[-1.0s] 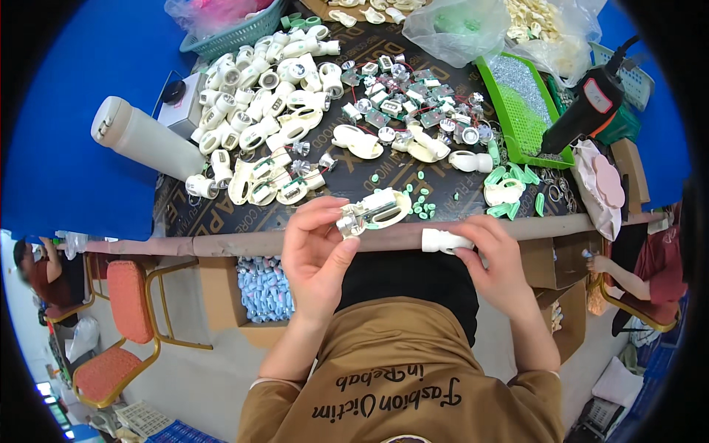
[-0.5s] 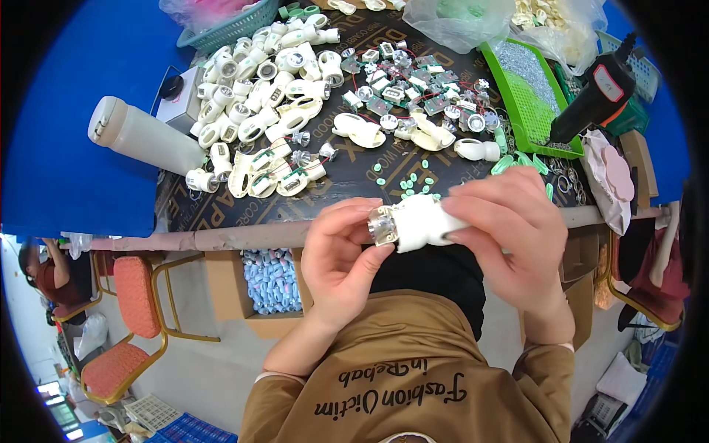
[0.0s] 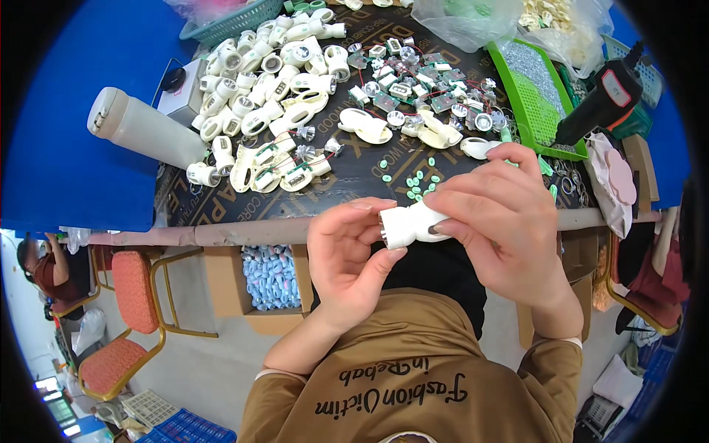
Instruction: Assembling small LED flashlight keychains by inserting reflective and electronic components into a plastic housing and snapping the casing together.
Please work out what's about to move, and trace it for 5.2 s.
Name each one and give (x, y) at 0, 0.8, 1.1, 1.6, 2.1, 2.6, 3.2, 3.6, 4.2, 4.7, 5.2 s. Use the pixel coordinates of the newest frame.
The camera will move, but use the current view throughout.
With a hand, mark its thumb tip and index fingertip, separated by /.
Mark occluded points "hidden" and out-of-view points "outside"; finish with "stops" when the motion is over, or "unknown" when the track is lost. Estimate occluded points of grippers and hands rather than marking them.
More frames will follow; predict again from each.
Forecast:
white flashlight housing half with reflector and circuit board: (408, 229) (410, 231) (413, 234) (417, 255) (419, 258) (410, 279) (387, 273) (382, 268) (398, 225) (388, 225) (377, 230)
white slotted flashlight cover half: (417, 224) (417, 225) (414, 228) (416, 246) (417, 251) (410, 275) (389, 268) (384, 263) (400, 221) (388, 221) (379, 227)
metal key ring with chain: hidden hidden hidden hidden hidden hidden hidden hidden (462, 213) (452, 224) (422, 247)
left hand: (400, 252)/(362, 207) (398, 246)/(386, 206) (402, 243)/(390, 204) (419, 276)/(397, 216) (419, 281)/(396, 226) (394, 264)/(428, 246) (393, 275)/(410, 247) (391, 269)/(406, 245) (424, 222)/(419, 191) (421, 238)/(407, 200) (409, 245)/(399, 202)
right hand: (447, 225)/(441, 205) (445, 226)/(437, 203) (424, 259)/(417, 208) (429, 243)/(416, 216) (429, 247)/(416, 223) (427, 280)/(411, 263) (525, 151)/(523, 142) (524, 142)/(522, 139) (483, 199)/(480, 195) (467, 221)/(463, 207) (431, 253)/(434, 244)

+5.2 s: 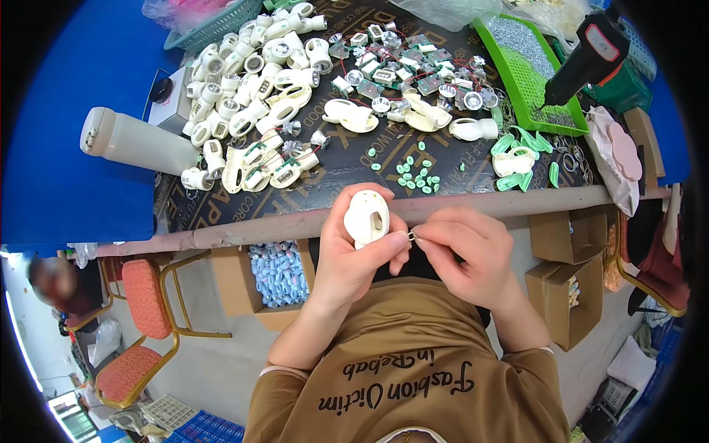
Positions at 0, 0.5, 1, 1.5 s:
white flashlight housing half with reflector and circuit board: (366, 221) (379, 257) (387, 253) (380, 253)
white slotted flashlight cover half: (368, 218) (383, 256) (392, 251) (384, 252)
left hand: (399, 234)/(387, 191) (357, 276)/(415, 210) (383, 275)/(396, 221) (366, 243)/(399, 219)
right hand: (425, 241)/(427, 232) (422, 254)/(425, 243) (433, 253)/(435, 247) (424, 247)/(423, 234)

